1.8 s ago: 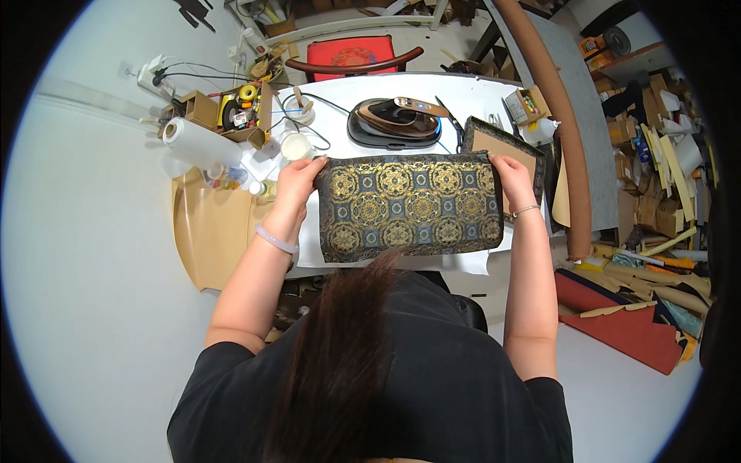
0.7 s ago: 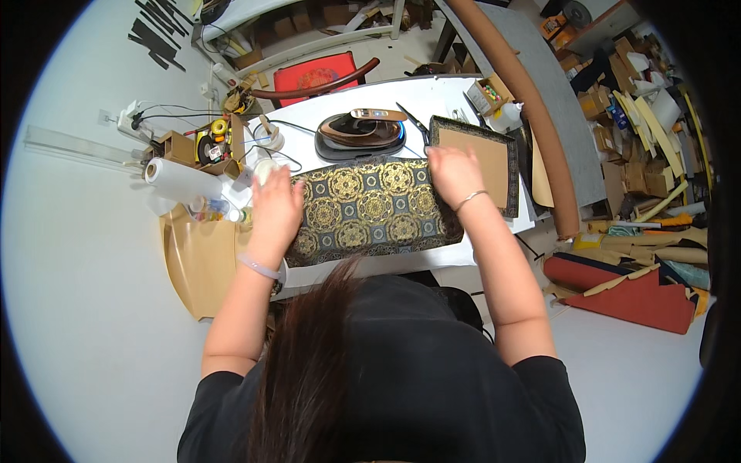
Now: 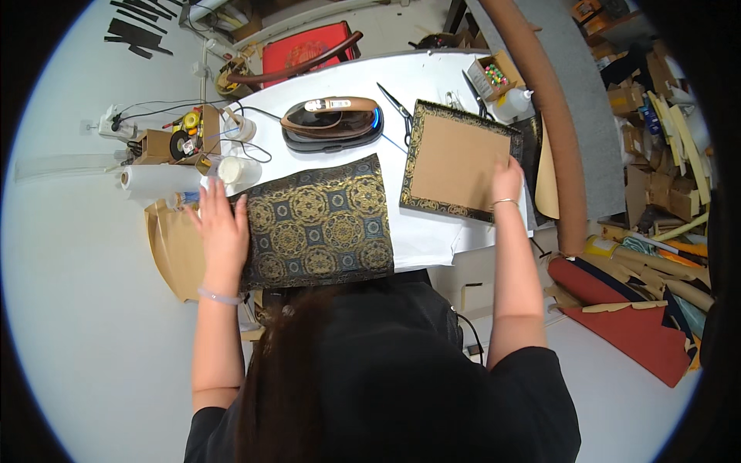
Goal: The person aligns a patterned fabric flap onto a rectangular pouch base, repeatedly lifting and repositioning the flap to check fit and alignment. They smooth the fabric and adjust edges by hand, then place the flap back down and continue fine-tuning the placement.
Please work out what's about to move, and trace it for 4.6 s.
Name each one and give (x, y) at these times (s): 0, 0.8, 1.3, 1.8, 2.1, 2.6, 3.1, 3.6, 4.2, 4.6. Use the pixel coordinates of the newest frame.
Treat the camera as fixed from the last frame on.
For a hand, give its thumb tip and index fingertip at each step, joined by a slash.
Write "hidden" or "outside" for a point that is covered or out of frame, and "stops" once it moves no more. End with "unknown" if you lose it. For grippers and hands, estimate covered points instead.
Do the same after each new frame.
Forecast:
black and gold patterned fabric over a cardboard base: (315, 223) (315, 223) (315, 223) (315, 223) (315, 223) (315, 223) (315, 223) (315, 223) (315, 223) (320, 243)
cardboard lid with patterned fabric edging: (461, 161) (473, 162) (259, 171) (244, 205) (256, 194) (282, 180) (278, 202) (247, 170) (269, 207) (284, 203)
left hand: (239, 200)/(220, 180) (299, 219)/(294, 189) (262, 206)/(239, 182) (210, 234)/(201, 213) (224, 205)/(224, 188) (222, 184)/(236, 177) (220, 210)/(231, 197) (185, 180)/(201, 163) (214, 216)/(228, 202) (221, 215)/(239, 203)
right hand: (498, 157)/(506, 154) (525, 176)/(531, 182) (409, 117)/(395, 86) (325, 177)/(310, 160) (319, 183)/(318, 157) (377, 146)/(386, 141) (392, 172)/(398, 156) (391, 127)/(392, 111) (395, 174)/(391, 165) (419, 169)/(398, 166)

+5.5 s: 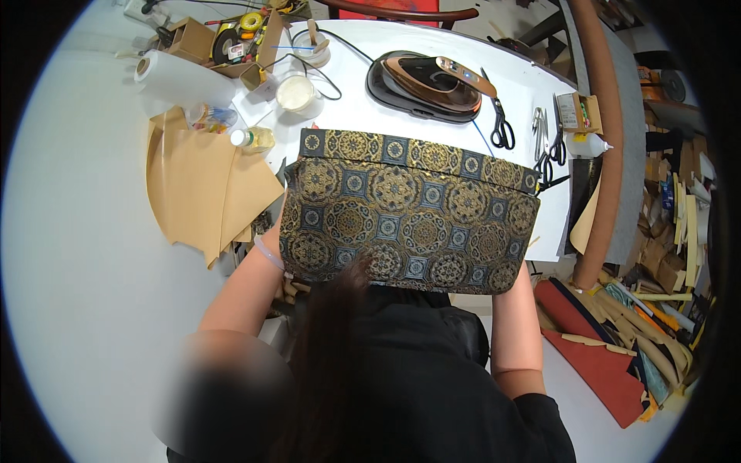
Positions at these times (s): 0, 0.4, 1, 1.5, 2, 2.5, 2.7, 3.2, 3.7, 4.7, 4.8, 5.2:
black and gold patterned fabric over a cardboard base: (406, 226) (409, 224) (409, 212) (411, 213) (409, 211) stops
cardboard lid with patterned fabric edging: (420, 155) (422, 152) (430, 144) (429, 143) (431, 140) (430, 143) (428, 142) (417, 144) (414, 145) (424, 141) stops
left hand: (315, 157)/(338, 143) (315, 159)/(340, 149) (323, 159)/(350, 152) (311, 163)/(341, 163) (308, 160)/(339, 158) (307, 160)/(341, 159) (310, 165)/(345, 166) (301, 170)/(338, 171) (308, 175)/(342, 178) (326, 168)/(359, 167) stops

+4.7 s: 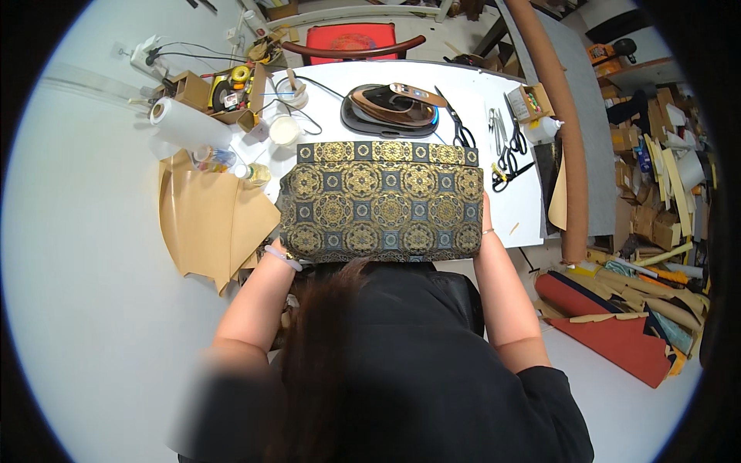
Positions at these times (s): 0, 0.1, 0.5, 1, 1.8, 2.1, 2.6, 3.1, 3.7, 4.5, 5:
cardboard lid with patterned fabric edging: (388, 152) (386, 152) (379, 150) (376, 152) (375, 153) (375, 153) (382, 152) (385, 159) (436, 143) (519, 183) (505, 179)
left hand: (313, 184)/(340, 180) (315, 183)/(342, 179) (315, 186)/(339, 179) (308, 187)/(333, 186) (317, 188)/(335, 186) (318, 188)/(333, 186) (301, 184)/(310, 177) (277, 135)/(299, 131) (305, 161)/(304, 155) (293, 164)/(295, 163) (286, 157)/(297, 158)
right hand: (465, 179)/(453, 175) (465, 180)/(451, 178) (465, 181)/(450, 177) (466, 183)/(452, 181) (466, 182)/(452, 181) (468, 179)/(453, 179) (476, 165)/(465, 163) (455, 151)/(451, 134) (476, 149)/(477, 128) (559, 224)/(554, 223) (526, 227)/(525, 227)

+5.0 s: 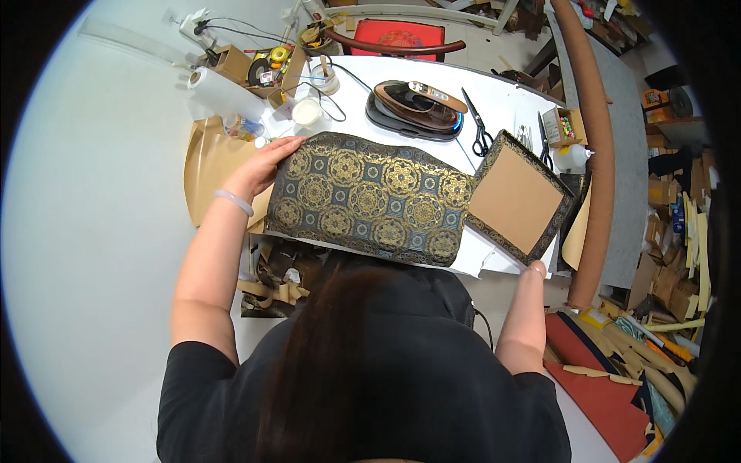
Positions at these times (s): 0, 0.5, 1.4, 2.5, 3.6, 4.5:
black and gold patterned fabric over a cardboard base: (368, 199) (371, 200) (369, 195) (352, 206) (340, 216) (352, 189)
cardboard lid with patterned fabric edging: (518, 198) (467, 176) stops
left hand: (288, 140)/(302, 143) (309, 136)/(318, 133) (298, 135)/(298, 136) (275, 152)/(273, 148) (261, 159)/(259, 155) (280, 138)/(279, 118)
right hand: (534, 253)/(533, 252) (449, 147)/(441, 161) (452, 163)/(452, 163) (486, 176)/(483, 175) (498, 203)/(495, 200) (489, 177)/(507, 150)

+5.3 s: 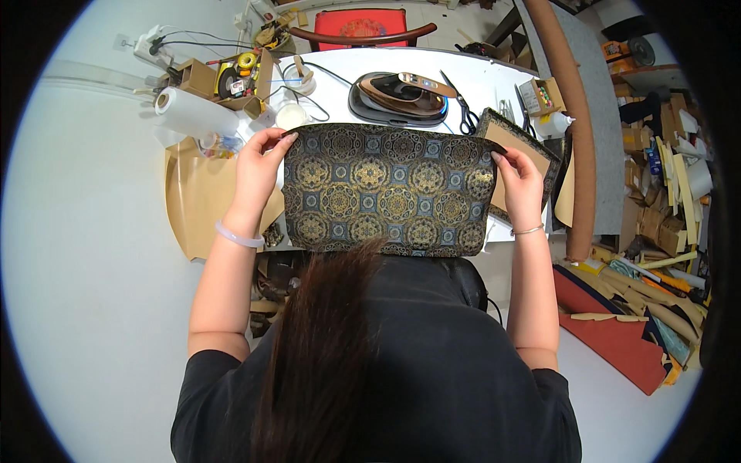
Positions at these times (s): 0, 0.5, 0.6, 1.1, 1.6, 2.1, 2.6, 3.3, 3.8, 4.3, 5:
black and gold patterned fabric over a cardboard base: (388, 190) (388, 187) (388, 188) (388, 188) (392, 199) (392, 199) (392, 199) (409, 193) stops
left hand: (292, 139)/(288, 135) (294, 137)/(291, 135) (294, 137)/(292, 135) (290, 134)/(287, 133) (278, 138)/(267, 126) (315, 171)/(302, 139) (377, 143)/(364, 107) (470, 132)/(464, 133) (468, 124)/(464, 125) (468, 127)/(463, 131) (474, 130)/(471, 133)
right hand: (496, 156)/(497, 151) (486, 154)/(489, 142) (485, 155)/(489, 139) (490, 151)/(497, 135) (508, 153)/(513, 140) (475, 198)/(489, 175) (459, 215)/(485, 187) (469, 241)/(474, 240) (470, 246)/(476, 246) (472, 242)/(474, 240) (478, 247)/(478, 246)

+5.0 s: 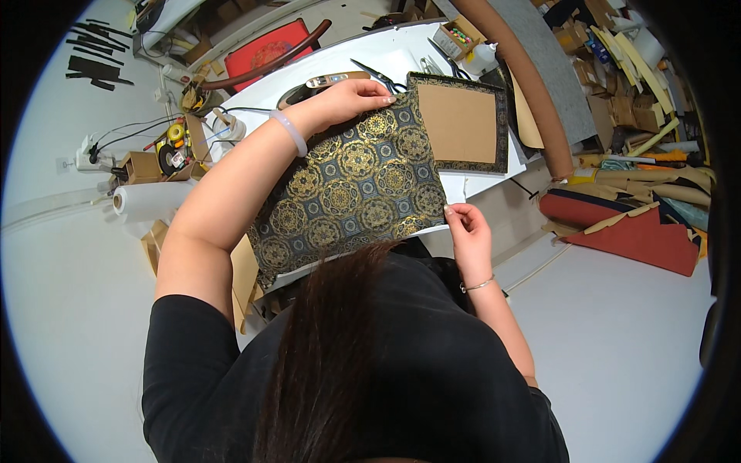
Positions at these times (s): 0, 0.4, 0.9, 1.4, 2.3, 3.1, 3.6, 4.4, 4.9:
left hand: (391, 101)/(391, 104) (390, 102)/(390, 105) (391, 98)/(392, 101) (386, 98)/(388, 99) (387, 105)/(389, 100) (383, 114)/(387, 108) (375, 109)/(370, 100) (274, 233)/(255, 207) (305, 198)/(289, 167)
right hand: (447, 210)/(447, 208) (446, 209)/(447, 207) (447, 211)/(448, 210) (445, 217)/(448, 215) (411, 230)/(407, 236) (409, 229)/(405, 234) (409, 245)/(403, 239) (361, 176)/(365, 136) (359, 182)/(355, 145)

